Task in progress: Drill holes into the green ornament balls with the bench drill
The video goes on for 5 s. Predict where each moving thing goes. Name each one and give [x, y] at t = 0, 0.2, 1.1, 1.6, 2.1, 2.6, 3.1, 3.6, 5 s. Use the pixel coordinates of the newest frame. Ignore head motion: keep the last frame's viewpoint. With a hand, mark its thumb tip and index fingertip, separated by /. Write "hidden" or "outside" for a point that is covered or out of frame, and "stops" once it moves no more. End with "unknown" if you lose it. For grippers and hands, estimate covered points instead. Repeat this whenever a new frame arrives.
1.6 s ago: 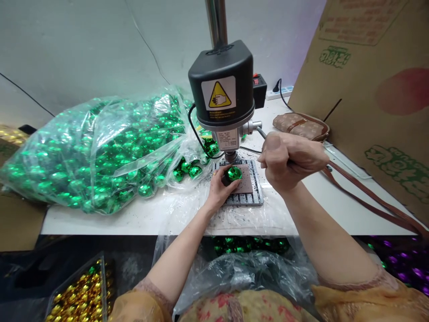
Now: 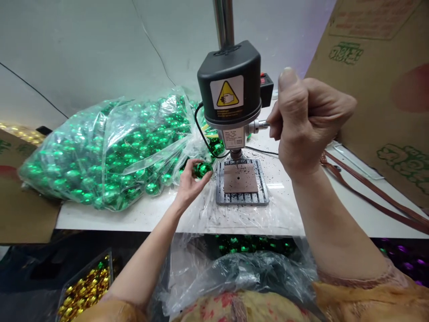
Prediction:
green ornament ball: [199, 169] [228, 176] [242, 170] [242, 171] [241, 172] [240, 172] [237, 191] hidden hidden
green ornament ball: [193, 165] [193, 165] [193, 165] [193, 165] [193, 165] [193, 165] [193, 165] [193, 165] [232, 171]
metal bench drill feed lever: [264, 124] [266, 124] [269, 122] [271, 123] [272, 129] [270, 134] [266, 122] [262, 124] [269, 123]
left hand: [211, 173]/[206, 162] [223, 174]/[222, 165] [243, 176]/[235, 163] [244, 178]/[236, 165] [244, 178]/[237, 165] [245, 178]/[237, 165] [244, 195]/[235, 183] [204, 187]/[208, 178] [236, 177]/[229, 165]
right hand: [282, 68]/[273, 125] [286, 71]/[272, 126] [284, 76]/[271, 127] [283, 96]/[271, 141] [282, 121]/[274, 159] [274, 142]/[274, 168] [276, 50]/[268, 111] [279, 50]/[268, 109] [285, 70]/[272, 124]

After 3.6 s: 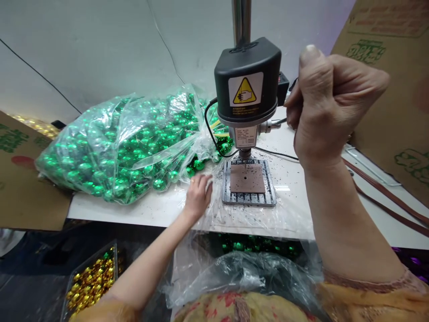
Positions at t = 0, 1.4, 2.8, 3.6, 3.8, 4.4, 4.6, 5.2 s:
green ornament ball: [199, 165] [240, 170] [247, 171] [246, 171] [246, 171] [242, 173] [244, 224] hidden
left hand: [211, 185]/[215, 177] [243, 176]/[236, 164] [253, 176]/[244, 167] [253, 177]/[244, 166] [253, 177]/[244, 166] [251, 176]/[240, 167] [253, 229]/[247, 211] [193, 171]/[198, 169]
right hand: [305, 45]/[287, 107] [309, 66]/[290, 122] [298, 92]/[291, 141] unknown

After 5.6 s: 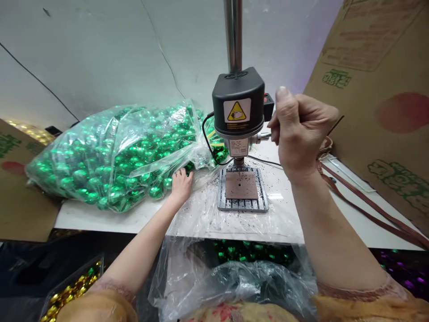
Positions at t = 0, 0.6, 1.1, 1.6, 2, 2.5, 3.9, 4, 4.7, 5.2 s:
green ornament ball: [188, 168] [235, 185] [231, 177] [239, 177] [241, 179] [241, 179] [235, 229] [232, 257] hidden hidden
metal bench drill feed lever: [266, 137] [270, 133] [273, 131] [275, 130] [270, 131] [270, 137] [267, 135] [266, 136] [264, 134] [263, 132]
left hand: [190, 179]/[193, 175] [231, 183]/[234, 177] [233, 178]/[229, 169] [243, 182]/[236, 168] [246, 185]/[239, 170] [246, 186]/[238, 171] [244, 236]/[235, 217] [243, 273]/[237, 245] [210, 167]/[213, 158] [217, 168]/[216, 157]
right hand: [279, 84]/[269, 127] [281, 82]/[272, 128] [279, 85]/[272, 127] [281, 82]/[274, 127] [278, 96]/[273, 136] [281, 122]/[274, 157] [282, 86]/[270, 129] [281, 86]/[270, 129] [283, 90]/[269, 131] [279, 89]/[270, 133]

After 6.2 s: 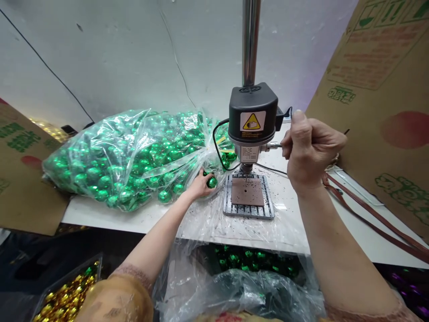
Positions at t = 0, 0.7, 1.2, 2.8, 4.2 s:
left hand: [215, 188]/[214, 177] [217, 173]/[214, 169] [217, 179]/[216, 173] [194, 154]/[195, 155] [219, 194]/[222, 185]
right hand: [295, 112]/[281, 144] [288, 117]/[280, 147] [289, 116]/[281, 147] [292, 119]/[281, 149] [296, 118]/[281, 150]

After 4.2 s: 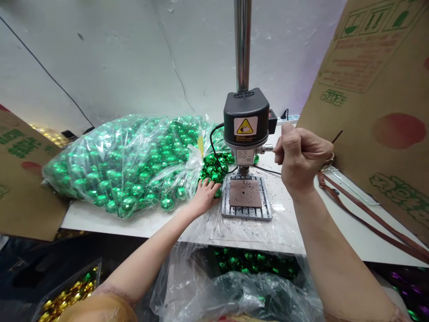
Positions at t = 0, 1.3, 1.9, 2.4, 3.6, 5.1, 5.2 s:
green ornament ball: [215, 191] [242, 184] [245, 185] [246, 186] [246, 186] hidden hidden
left hand: [217, 197]/[221, 187] [245, 191]/[239, 177] [249, 191]/[241, 179] [249, 194]/[243, 181] [251, 194]/[244, 181] [204, 197]/[204, 188] [204, 199]/[204, 188]
right hand: [286, 124]/[274, 153] [287, 124]/[276, 154] [285, 115]/[276, 148] [285, 113]/[275, 146] [282, 154]/[279, 179] [284, 116]/[274, 147] [284, 116]/[275, 147]

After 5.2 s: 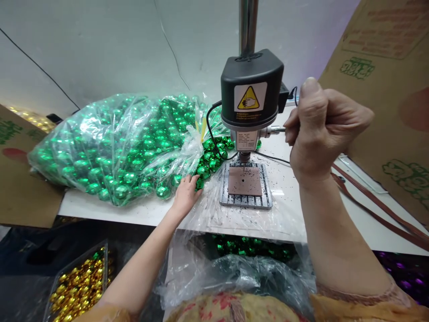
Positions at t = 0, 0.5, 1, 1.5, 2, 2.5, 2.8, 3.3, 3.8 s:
green ornament ball: [198, 182] [225, 173] [243, 172] [247, 173] [247, 173] [247, 173] [248, 173] [228, 183] [228, 229]
left hand: [200, 186]/[200, 176] [222, 174]/[219, 164] [244, 179]/[236, 165] [249, 182]/[242, 166] [250, 183]/[243, 166] [250, 182]/[243, 167] [250, 182]/[243, 167] [235, 189]/[224, 177] [237, 241]/[239, 225]
right hand: [305, 79]/[286, 127] [309, 82]/[285, 130] [306, 85]/[287, 130] [303, 99]/[287, 140] [299, 123]/[285, 159] [289, 143]/[288, 171] [296, 120]/[284, 155] [304, 65]/[287, 114] [306, 71]/[283, 116]

